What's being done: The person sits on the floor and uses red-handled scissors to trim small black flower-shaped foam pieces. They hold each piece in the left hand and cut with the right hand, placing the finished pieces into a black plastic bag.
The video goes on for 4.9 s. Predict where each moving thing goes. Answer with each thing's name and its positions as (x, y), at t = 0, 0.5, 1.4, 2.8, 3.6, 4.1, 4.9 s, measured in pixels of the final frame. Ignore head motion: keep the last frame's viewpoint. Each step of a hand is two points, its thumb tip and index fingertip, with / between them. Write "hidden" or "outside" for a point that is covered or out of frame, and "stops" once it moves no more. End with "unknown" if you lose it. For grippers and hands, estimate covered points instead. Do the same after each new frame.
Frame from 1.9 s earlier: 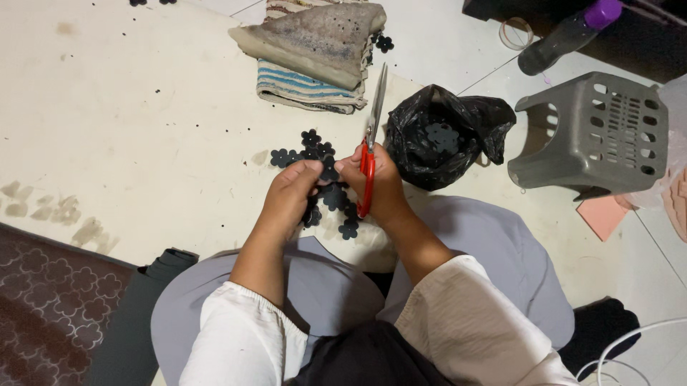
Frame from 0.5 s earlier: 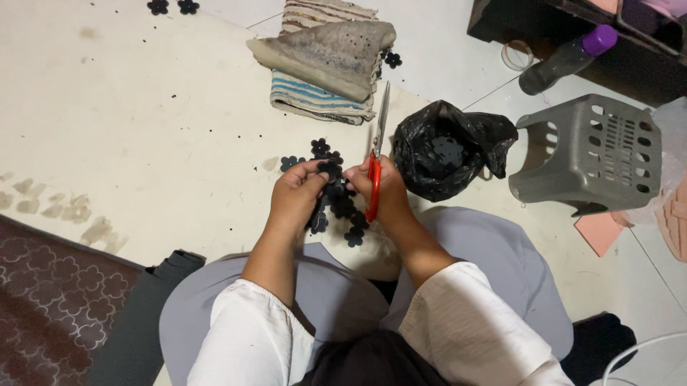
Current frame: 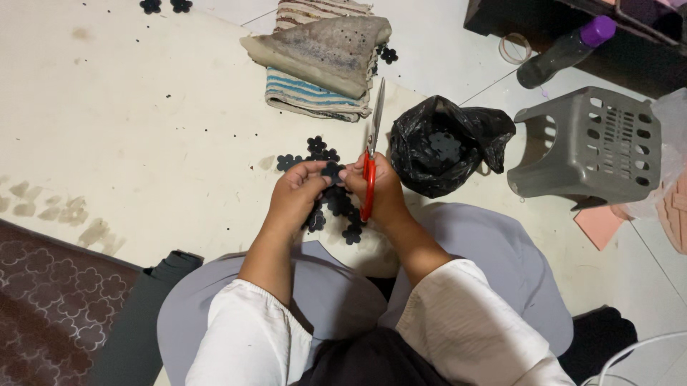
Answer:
red-handled scissors: (370, 157) (366, 158) (377, 152) (473, 116) (415, 142) (387, 160) (366, 162)
black foam flower: hidden hidden hidden hidden (312, 171) (310, 182) (327, 186)
left hand: (328, 179)/(329, 166) (331, 177)/(335, 175) (335, 183)/(333, 171) (282, 176)/(285, 165) (309, 167)/(297, 154) (306, 190)/(293, 178) (314, 180)/(306, 170)
right hand: (344, 173)/(356, 168) (341, 176)/(351, 166) (347, 169)/(361, 163) (449, 128)/(462, 119) (386, 155)/(399, 151) (353, 188)/(365, 175) (343, 185)/(353, 175)

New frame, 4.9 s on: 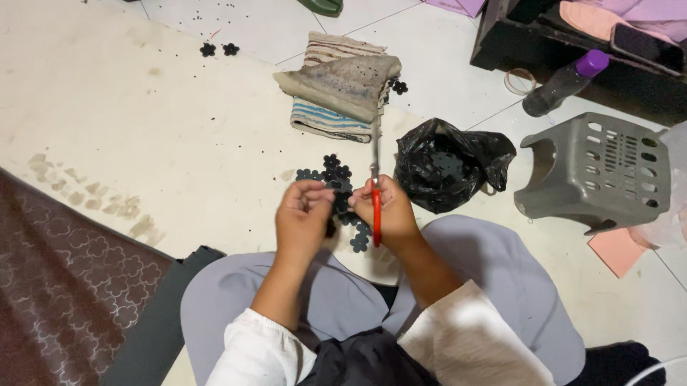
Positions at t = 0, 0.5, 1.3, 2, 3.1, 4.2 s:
left hand: (328, 193)/(322, 185) (339, 197)/(338, 200) (347, 207)/(346, 207) (317, 188)/(329, 210) (332, 200)/(328, 203) (327, 203)/(330, 194)

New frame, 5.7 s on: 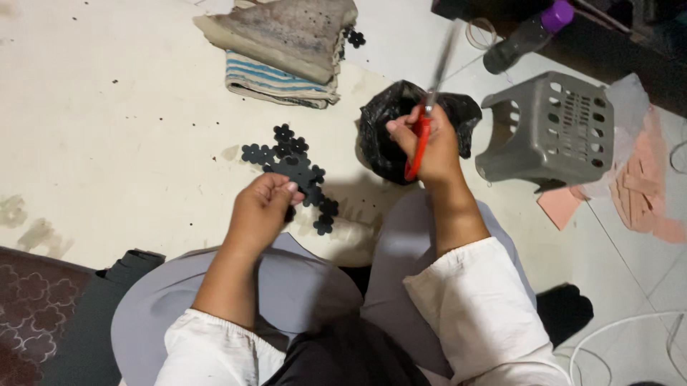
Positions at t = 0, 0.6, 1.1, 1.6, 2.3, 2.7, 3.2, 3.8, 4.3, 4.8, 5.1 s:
red-handled scissors: (427, 113) (419, 103) (469, 97) (403, 135) (214, 143) (165, 142) (191, 145) (223, 152) (216, 154) (226, 152) (229, 151)
black foam flower: (356, 40) (356, 40) (356, 40) (356, 40) (356, 40) (356, 40) (356, 40) (357, 47) (357, 67) (367, 61) (364, 62)
left hand: (292, 186)/(296, 185) (302, 188)/(300, 196) (285, 190)/(251, 168) (282, 166)/(255, 143) (225, 145)/(233, 138) (175, 137)/(178, 128) (203, 140)/(197, 134) (239, 149)/(235, 146) (233, 147)/(232, 145) (242, 147)/(242, 145) (246, 147)/(243, 144)
right hand: (385, 124)/(401, 116) (409, 130)/(419, 113) (446, 95)/(464, 89) (379, 135)/(390, 127) (285, 203)/(308, 162) (258, 220)/(298, 156) (284, 111)/(301, 86) (351, 41)/(347, 28) (352, 61)/(356, 55) (355, 55)/(363, 48) (354, 54)/(362, 53)

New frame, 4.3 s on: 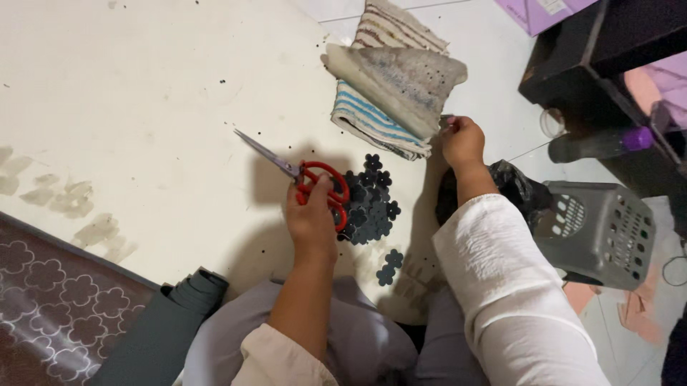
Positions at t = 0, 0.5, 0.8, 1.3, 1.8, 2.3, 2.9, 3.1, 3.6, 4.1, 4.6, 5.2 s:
red-handled scissors: (301, 178) (308, 177) (310, 176) (308, 165) (391, 182) (467, 220) (506, 256) (489, 238) (449, 190) (406, 196) (413, 193) (412, 198)
black foam flower: (394, 258) (394, 258) (394, 258) (394, 258) (394, 258) (394, 258) (395, 255) (396, 254) (399, 192) (386, 201) stops
left hand: (323, 177)/(316, 171) (330, 178)/(323, 172) (332, 179)/(323, 171) (325, 162)/(330, 162) (387, 175)/(410, 180) (410, 211)/(410, 203) (382, 255)/(386, 241) (384, 256)/(395, 239) (388, 196)/(384, 188) (369, 194)/(367, 196) (362, 206)/(370, 202) (369, 188)/(370, 199)
right hand: (443, 115)/(446, 110) (441, 107)/(449, 102) (441, 106)/(448, 107) (425, 165)/(436, 158) (380, 230)/(410, 193) (444, 226)/(474, 201) (527, 267)/(482, 235) (507, 243)/(466, 216) (427, 195)/(433, 179) (383, 205)/(398, 183) (393, 200)/(394, 188) (387, 213)/(399, 189)

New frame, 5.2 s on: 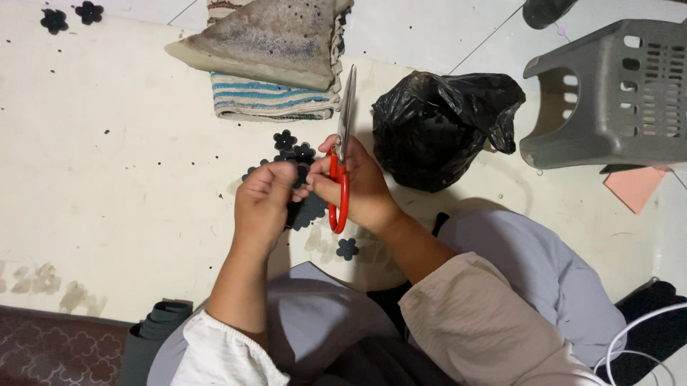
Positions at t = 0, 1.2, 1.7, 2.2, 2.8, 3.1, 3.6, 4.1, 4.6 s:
red-handled scissors: (340, 154) (345, 155) (484, 96) (497, 98) (436, 111) (482, 97) (525, 108) (469, 115) (398, 186)
black foam flower: (301, 175) (308, 174) (386, 143) (456, 114) hidden hidden hidden hidden hidden
black foam flower: hidden hidden hidden hidden hidden hidden hidden (282, 172) (297, 175)
left hand: (285, 164)/(300, 174) (279, 165)/(295, 180) (276, 185)/(265, 179) (273, 175)/(282, 158) (282, 186)/(265, 165) (281, 181)/(272, 161) (334, 182)/(337, 164) (291, 177)/(282, 164) (288, 183)/(287, 163)
right hand: (316, 182)/(323, 151) (324, 177)/(332, 145) (464, 104)/(487, 79) (472, 111)/(488, 88) (407, 132)/(438, 95) (454, 117)/(481, 82) (495, 117)/(512, 89) (443, 126)/(463, 95) (366, 211)/(374, 172)

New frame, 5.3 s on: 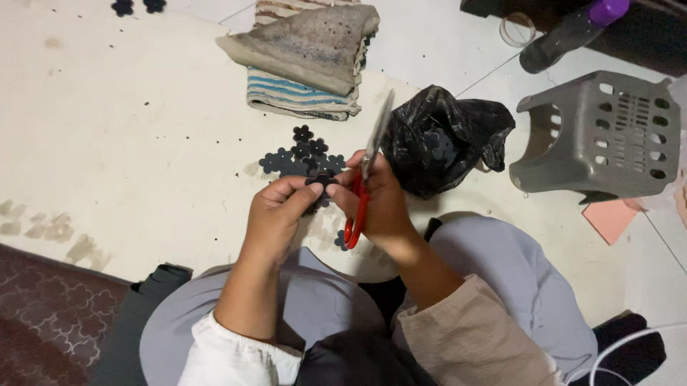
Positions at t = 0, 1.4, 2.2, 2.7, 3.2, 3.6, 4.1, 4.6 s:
red-handled scissors: (364, 177) (431, 144) (365, 180) (359, 181) (362, 173) (361, 173) (365, 169) (367, 169)
black foam flower: hidden (294, 192) (326, 176) (323, 185) (328, 176) (326, 179) (327, 174) (332, 178)
left hand: (316, 188)/(321, 186) (304, 203)/(292, 189) (318, 178)/(320, 180) (319, 168)/(322, 182) (320, 170)/(317, 178) (328, 184)/(333, 182) (314, 176)/(318, 173) (326, 187)/(327, 176)
right hand: (332, 191)/(349, 165) (407, 148)/(432, 130) (335, 191)/(353, 163) (333, 194)/(346, 170) (336, 189)/(348, 169) (336, 188)/(347, 168) (339, 183)/(352, 166) (345, 176)/(355, 165)

